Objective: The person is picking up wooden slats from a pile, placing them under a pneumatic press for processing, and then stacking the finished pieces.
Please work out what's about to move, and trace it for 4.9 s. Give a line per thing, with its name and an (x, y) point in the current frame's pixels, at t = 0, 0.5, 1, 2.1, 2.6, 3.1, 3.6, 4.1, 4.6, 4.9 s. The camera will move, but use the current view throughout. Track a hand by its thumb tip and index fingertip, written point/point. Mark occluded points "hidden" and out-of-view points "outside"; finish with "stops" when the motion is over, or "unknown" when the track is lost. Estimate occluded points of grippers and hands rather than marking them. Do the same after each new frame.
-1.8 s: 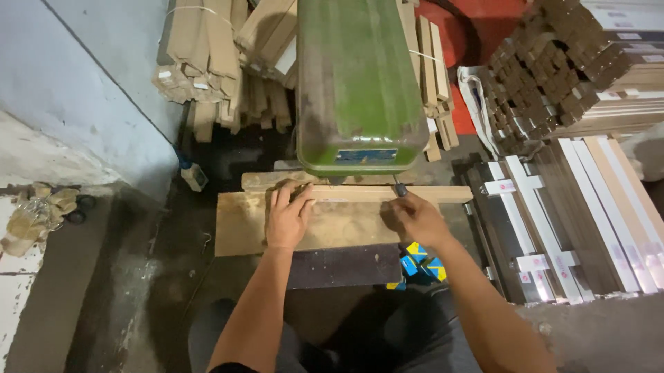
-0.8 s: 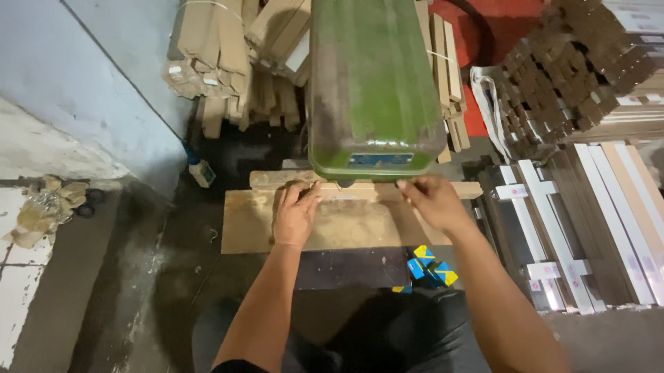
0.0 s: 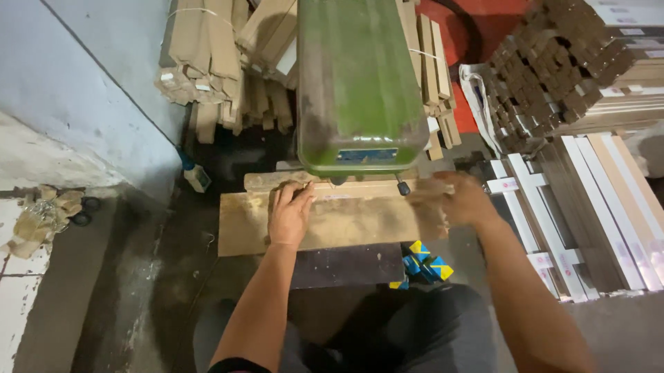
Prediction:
tan wooden slat: (368, 190) (347, 208) (275, 204) (278, 202) (277, 201) (277, 200) (278, 195) (278, 194) (279, 197) (274, 201)
left hand: (313, 200)/(313, 188) (283, 219)/(275, 201) (250, 212)/(244, 198) (326, 202)/(322, 188) (325, 203)/(323, 187) (326, 202)/(327, 186) (322, 199)/(326, 184) (322, 197)/(323, 186) (317, 204)/(322, 187) (276, 207)/(277, 189)
right hand: (441, 197)/(432, 178) (438, 223)/(422, 209) (350, 207)/(356, 186) (408, 192)/(401, 192) (394, 172)/(391, 166) (406, 189)/(400, 193) (397, 185)/(393, 190) (383, 157)/(387, 162) (436, 246)/(422, 241) (446, 301)/(436, 292)

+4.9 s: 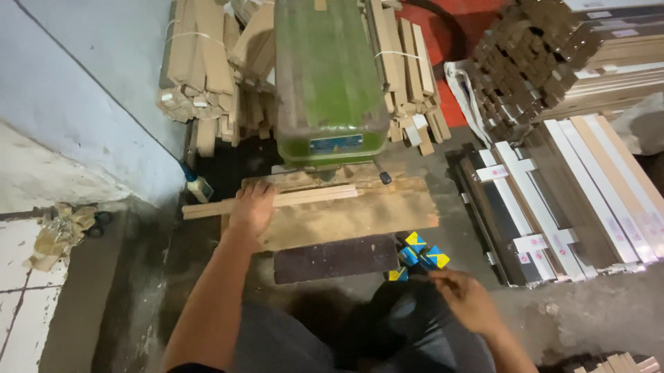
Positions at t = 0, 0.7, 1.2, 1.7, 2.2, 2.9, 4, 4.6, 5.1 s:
tan wooden slat: (270, 201) (492, 324) outside outside outside outside stops
white slat with pink label: (588, 190) (588, 190) (588, 190) (588, 190) (588, 190) (588, 190) (578, 180) (578, 182) (513, 229)
left hand: (273, 208)/(272, 191) (435, 305)/(450, 294) (377, 291)/(385, 279) (300, 258)/(303, 251) (284, 268)/(287, 261) (262, 277)/(266, 265) (267, 287)/(270, 278) (320, 271)/(322, 267) (423, 274)/(418, 257)
right hand: (437, 283)/(428, 276) (462, 323)/(462, 302) outside outside outside (635, 253)/(614, 260) (608, 246)/(606, 247) (602, 241)/(599, 249) (470, 294)/(470, 287)

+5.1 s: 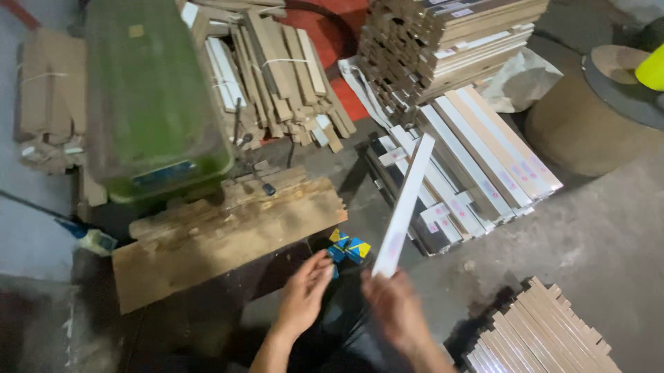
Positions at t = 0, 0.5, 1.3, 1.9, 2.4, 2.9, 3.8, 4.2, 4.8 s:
white slat with pink label: (405, 205) (289, 298) (230, 225) (226, 214) (222, 214) (225, 211) (217, 214) (221, 209) (222, 210)
press feed lever with black knobs: (268, 189) (268, 189) (268, 189) (268, 189) (268, 189) (268, 189) (272, 189) (291, 182) (254, 121)
left hand: (327, 271)/(325, 254) (280, 337)/(281, 301) (162, 256)/(149, 266) (161, 253)/(140, 249) (155, 252)/(137, 250) (157, 250)/(142, 251) (219, 227)/(217, 216) stops
right hand: (379, 276)/(381, 269) (338, 276)/(340, 265) (313, 197)/(318, 189) (312, 186)/(316, 182) (311, 188)/(314, 185) (315, 186)/(317, 185) (273, 187)/(273, 194) (280, 161)/(287, 150) (260, 136)/(244, 122)

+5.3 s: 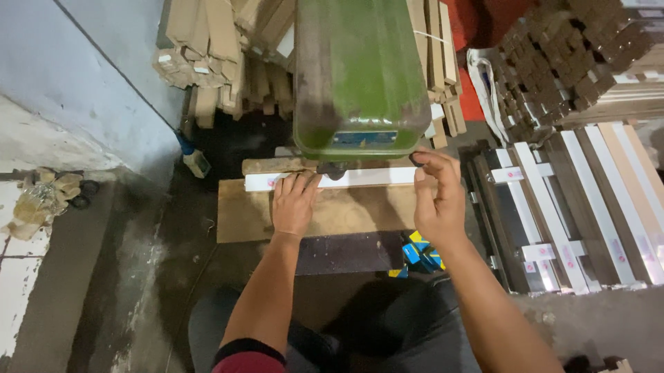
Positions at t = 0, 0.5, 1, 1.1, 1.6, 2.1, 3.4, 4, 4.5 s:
white slat with pink label: (333, 179) (336, 178) (334, 178) (334, 178) (334, 177) (337, 178) (373, 176) stops
press feed lever with black knobs: (418, 159) (434, 131) (427, 74) (426, 103) (407, 173) (407, 173) (407, 173) (395, 170) (429, 150)
left hand: (319, 188)/(319, 177) (319, 189)/(322, 178) (307, 192)/(321, 177) (313, 190)/(321, 178) (319, 190)/(322, 177) (262, 194)/(244, 185) (297, 190)/(286, 183) stops
right hand: (421, 171)/(416, 159) (430, 137)/(430, 128) (422, 65)/(417, 70) (404, 101)/(404, 96) (424, 176)/(429, 177) (423, 179)/(424, 179) (454, 178)/(455, 178) (395, 173)/(394, 183) (388, 84)/(383, 80)

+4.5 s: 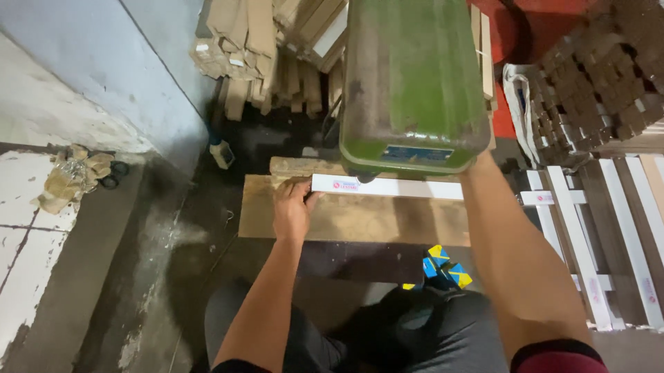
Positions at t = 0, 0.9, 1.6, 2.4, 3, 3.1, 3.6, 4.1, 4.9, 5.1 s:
white slat with pink label: (400, 188) (404, 188) (403, 187) (400, 188) (419, 191) (433, 193) (437, 191) stops
press feed lever with black knobs: (467, 168) (458, 174) (487, 122) (432, 188) (432, 188) (432, 188) (432, 188) (432, 188) (478, 88) (483, 100)
left hand: (323, 193)/(310, 186) (357, 215)/(355, 187) (363, 212)/(355, 188) (354, 206)/(344, 184) (328, 192)/(328, 192) (339, 191)/(338, 190) (347, 187)/(345, 186) stops
right hand: (432, 96)/(427, 91) (456, 194)/(460, 175) (487, 119)/(489, 112) (475, 194)/(473, 190) (508, 200)/(504, 200) (519, 204)/(520, 203) (515, 202)/(520, 200) (456, 192)/(448, 189) (473, 87)/(465, 76) (478, 105)/(478, 88)

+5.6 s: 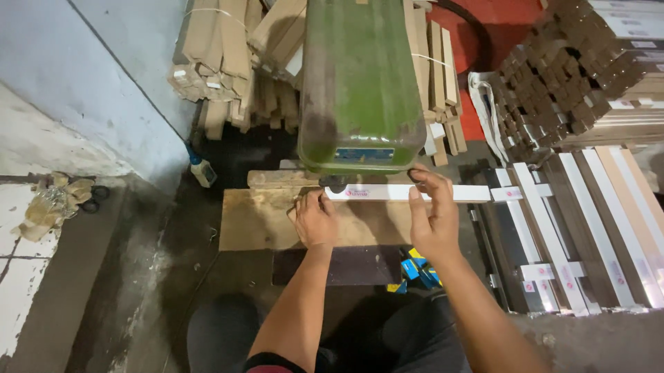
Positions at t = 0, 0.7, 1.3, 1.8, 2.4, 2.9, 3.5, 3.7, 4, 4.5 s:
white slat with pink label: (408, 193) (408, 193) (407, 190) (407, 191) (304, 200) (296, 193) stops
press feed lever with black knobs: (415, 174) (429, 141) (415, 170) (400, 188) (400, 188) (400, 188) (400, 188) (401, 187) (416, 182) (431, 99)
left hand: (323, 197)/(321, 195) (326, 193)/(321, 194) (325, 193)/(322, 197) (326, 194)/(322, 197) (215, 208)/(210, 207) (208, 198)/(203, 197) (327, 210)/(323, 192) stops
right hand: (414, 189)/(414, 175) (427, 150)/(429, 136) (406, 166)/(400, 163) (486, 196)/(488, 195) (394, 202)/(393, 200) (384, 196)/(382, 191) (413, 191)/(402, 202) (403, 188)/(398, 201) (390, 160)/(384, 171) (420, 98)/(412, 86)

